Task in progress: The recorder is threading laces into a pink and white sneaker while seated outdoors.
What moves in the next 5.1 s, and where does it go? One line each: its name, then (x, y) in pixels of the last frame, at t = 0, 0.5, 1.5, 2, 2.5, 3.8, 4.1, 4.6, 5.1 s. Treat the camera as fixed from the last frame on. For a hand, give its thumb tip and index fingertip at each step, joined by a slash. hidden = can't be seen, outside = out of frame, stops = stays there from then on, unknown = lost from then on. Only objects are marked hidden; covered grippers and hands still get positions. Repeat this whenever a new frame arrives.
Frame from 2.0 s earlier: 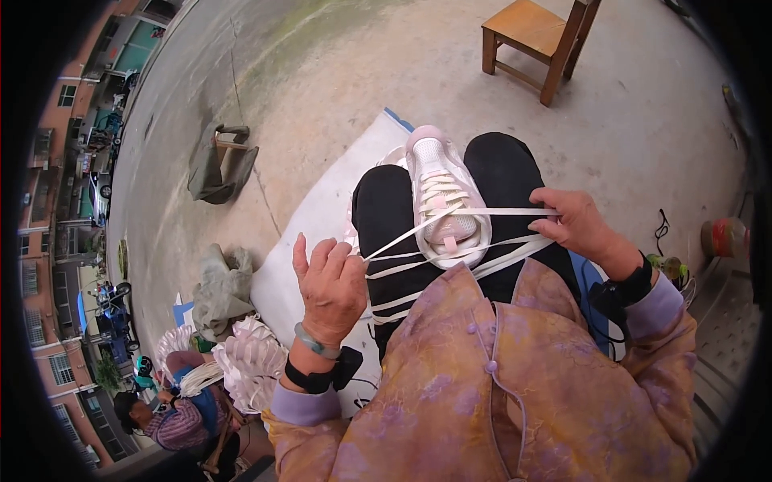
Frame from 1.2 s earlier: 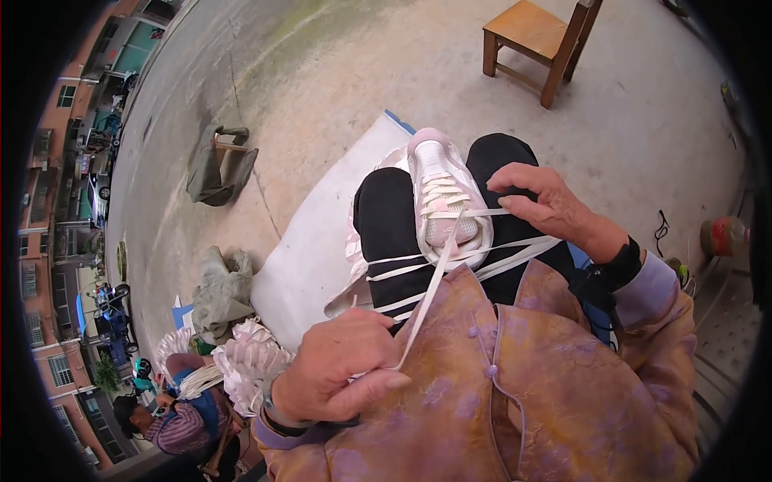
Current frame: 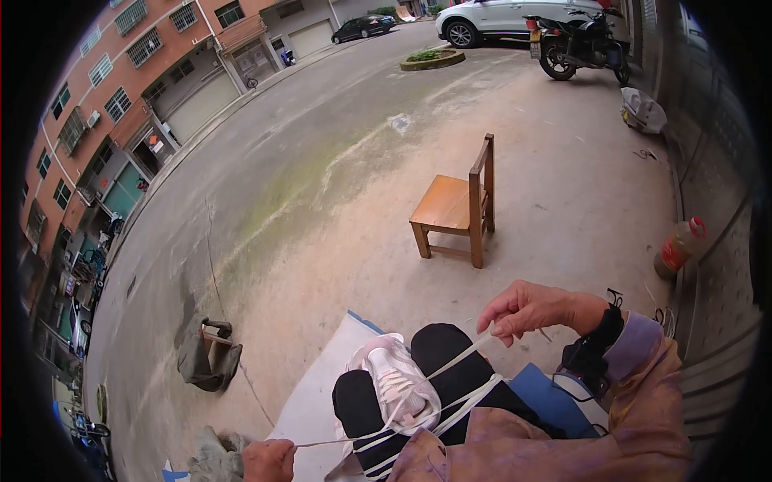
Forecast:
white shoelace: (407, 390) (406, 393) (404, 389) (402, 392) (405, 390) (407, 389) (391, 393) (392, 395) (412, 385)
left hand: (293, 450)/(293, 452) (259, 442)/(258, 445) (370, 395)/(372, 400) (375, 408)/(378, 414) (379, 407)/(382, 414) (390, 408)/(379, 409) (395, 413)/(384, 404) (387, 412)/(385, 404) (413, 403)/(411, 395)
right hand: (494, 333)/(483, 336) (555, 303)/(562, 301) (427, 379)/(427, 380) (431, 389)/(431, 387) (436, 383)/(434, 381) (440, 388)/(443, 384) (403, 409)/(403, 405) (413, 411)/(413, 407) (458, 390)/(454, 385)

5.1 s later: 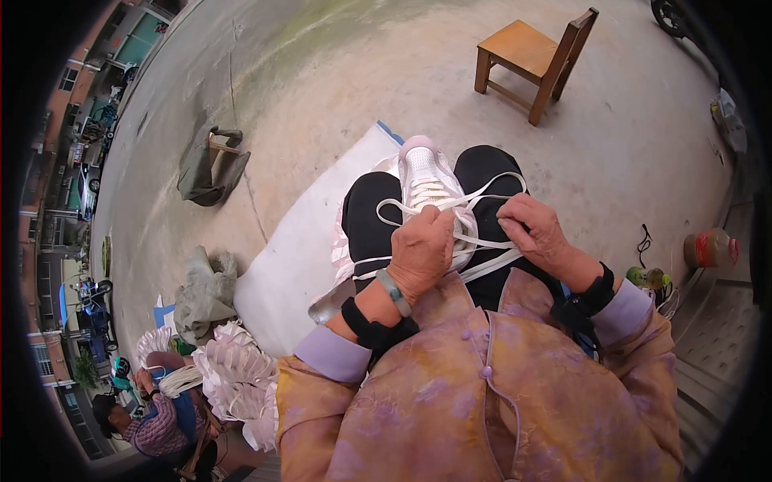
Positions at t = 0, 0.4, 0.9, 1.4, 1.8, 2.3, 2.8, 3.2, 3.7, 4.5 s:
pink and white sneaker upper: (431, 193) (431, 192) (437, 206) (437, 206) (437, 206) (437, 206) (437, 206) (434, 212) (425, 207) (426, 240)
white shoelace: (452, 205) (453, 204) (446, 213) (422, 223) stops
pink and white sneaker upper: hidden hidden hidden (339, 307) (351, 305) (312, 266) (273, 182) (301, 163) (313, 165) (363, 141)
stack of nested sneaker uppers: (333, 299) (333, 299) (333, 299) (333, 299) (349, 290) (329, 276) (295, 227) (306, 227) (302, 241) (313, 221)
left hand: (447, 228)/(448, 217) (452, 223)/(451, 218) (352, 273)/(350, 276) (304, 279)/(300, 280) (345, 322)/(330, 316) (300, 274)/(305, 278) (252, 185)/(262, 198) (276, 151)/(271, 179) (292, 143)/(281, 169) (349, 180)/(333, 157)
right hand: (504, 230)/(503, 221) (469, 234)/(469, 216) (525, 208)/(518, 199) (545, 206)/(538, 202) (547, 201)/(542, 199) (482, 261)/(490, 243) (499, 340)/(497, 329) (465, 263)/(468, 249) (464, 258)/(446, 211) (340, 198)/(338, 184)

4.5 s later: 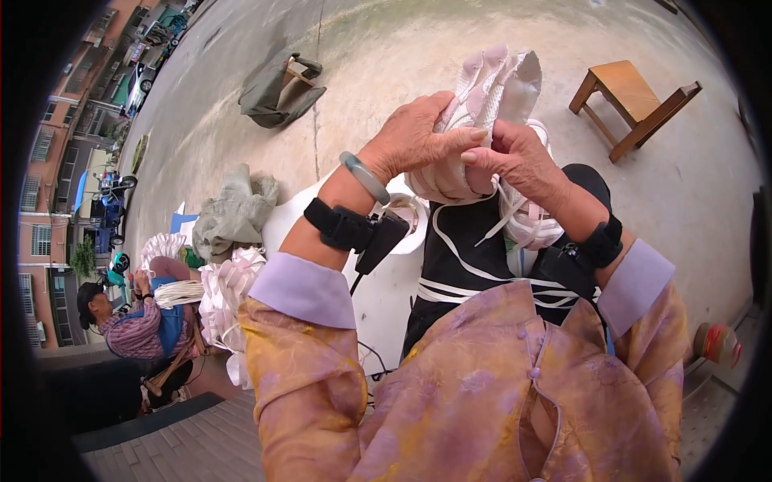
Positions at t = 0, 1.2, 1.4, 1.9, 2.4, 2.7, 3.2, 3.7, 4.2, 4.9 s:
pink and white sneaker upper: (507, 108) (520, 167) (513, 168) (455, 198) (512, 164) (503, 170) (493, 179) (483, 190) (468, 182) (528, 191)
stack of nested sneaker uppers: (450, 163) (383, 210) stops
left hand: (483, 138)/(459, 112) (453, 208)/(448, 168) (450, 198)/(449, 195) (411, 101)/(413, 106) (453, 188)/(459, 209) (453, 203)/(456, 220) (434, 193)/(442, 202) (422, 183)/(437, 194) (407, 175)/(427, 183) (504, 185)/(496, 211)
right hand: (469, 152)/(462, 139) (549, 190)/(533, 170) (546, 204)/(528, 181) (487, 238)/(478, 231) (550, 164)/(520, 144) (528, 194)/(502, 166) (534, 214)/(508, 193) (519, 214)/(493, 221) (512, 203)/(502, 216) (564, 204)/(565, 202)

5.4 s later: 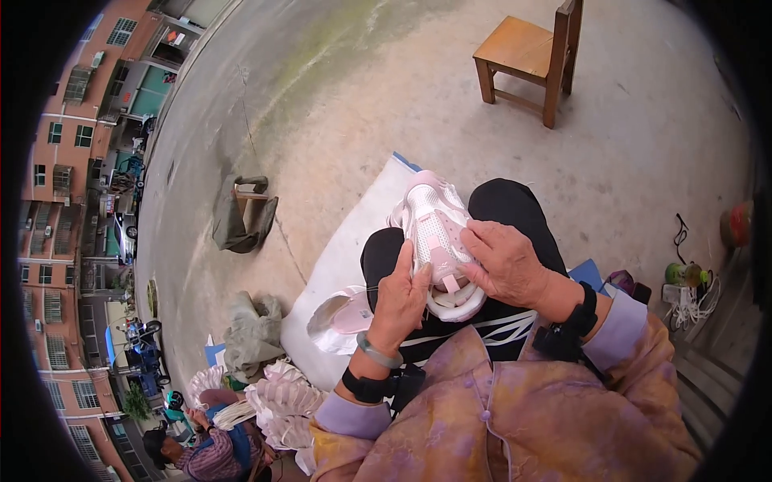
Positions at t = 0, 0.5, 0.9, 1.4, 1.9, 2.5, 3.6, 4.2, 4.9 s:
pink and white sneaker upper: (439, 247) (446, 249) (455, 247) (450, 252) (444, 242) stops
white shoelace: hidden hidden hidden (488, 324) (497, 296) (513, 289) (553, 280) (581, 387) (483, 291)
left hand: (425, 265)/(409, 243) (449, 284)/(422, 254) (457, 286)/(430, 251) (443, 297)/(428, 268) (481, 326)/(481, 321) (483, 312)/(479, 318) (474, 329)/(477, 331) (420, 459)/(429, 446) (485, 303)/(478, 227)
right hand: (468, 267)/(469, 238) (482, 284)/(477, 248) (488, 281)/(483, 244) (504, 317)/(511, 316) (524, 277)/(529, 280) (526, 261)/(510, 247) (698, 204)/(701, 183) unknown

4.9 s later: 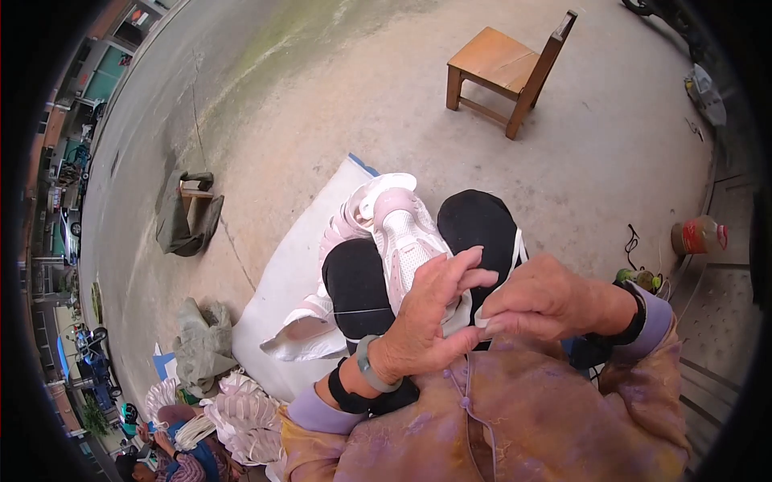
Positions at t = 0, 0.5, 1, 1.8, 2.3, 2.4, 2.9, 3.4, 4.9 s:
pink and white sneaker upper: (414, 253) (414, 253) (414, 253) (424, 265) stops
white shoelace: (482, 321) (506, 233) (511, 239) (423, 245) (420, 243) (416, 246) stops
left hand: (480, 328)/(477, 258) (417, 311)/(422, 308) (442, 304)/(435, 301) (414, 256)/(401, 255) (415, 254)/(404, 255) (412, 253)/(402, 254) stops
right hand: (499, 317)/(501, 309) (563, 194)/(568, 200) (431, 312)/(426, 291) (439, 244)/(435, 241) (438, 243)/(440, 242) (435, 244)/(438, 243) (433, 242)/(435, 240) (433, 247)/(438, 243) (430, 239)/(434, 238)

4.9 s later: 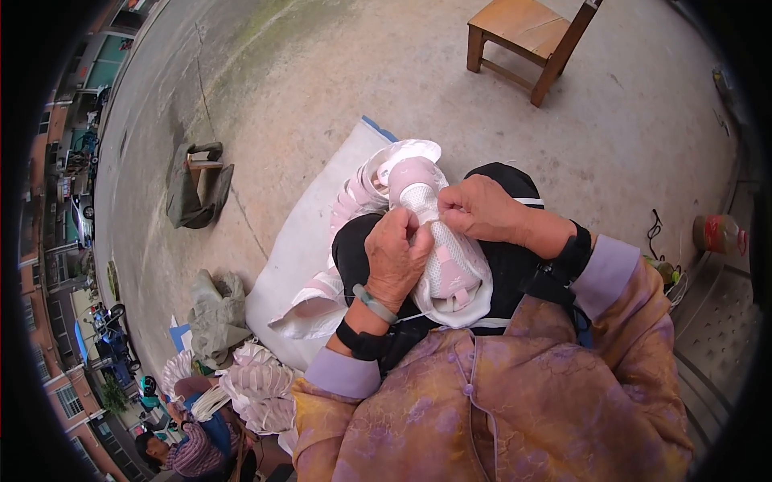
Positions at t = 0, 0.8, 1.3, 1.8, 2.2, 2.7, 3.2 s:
left hand: (424, 227)/(411, 229) (419, 236)/(413, 226) (418, 240)/(413, 230) (423, 236)/(417, 226) (424, 225)/(419, 225) (247, 286)/(250, 292) (387, 255)/(388, 228)
right hand: (449, 216)/(454, 214) (439, 227)/(441, 218) (450, 221)/(448, 215) (442, 226)/(438, 222) (435, 223)/(437, 219) (485, 220)/(469, 201) (484, 211)/(473, 201)

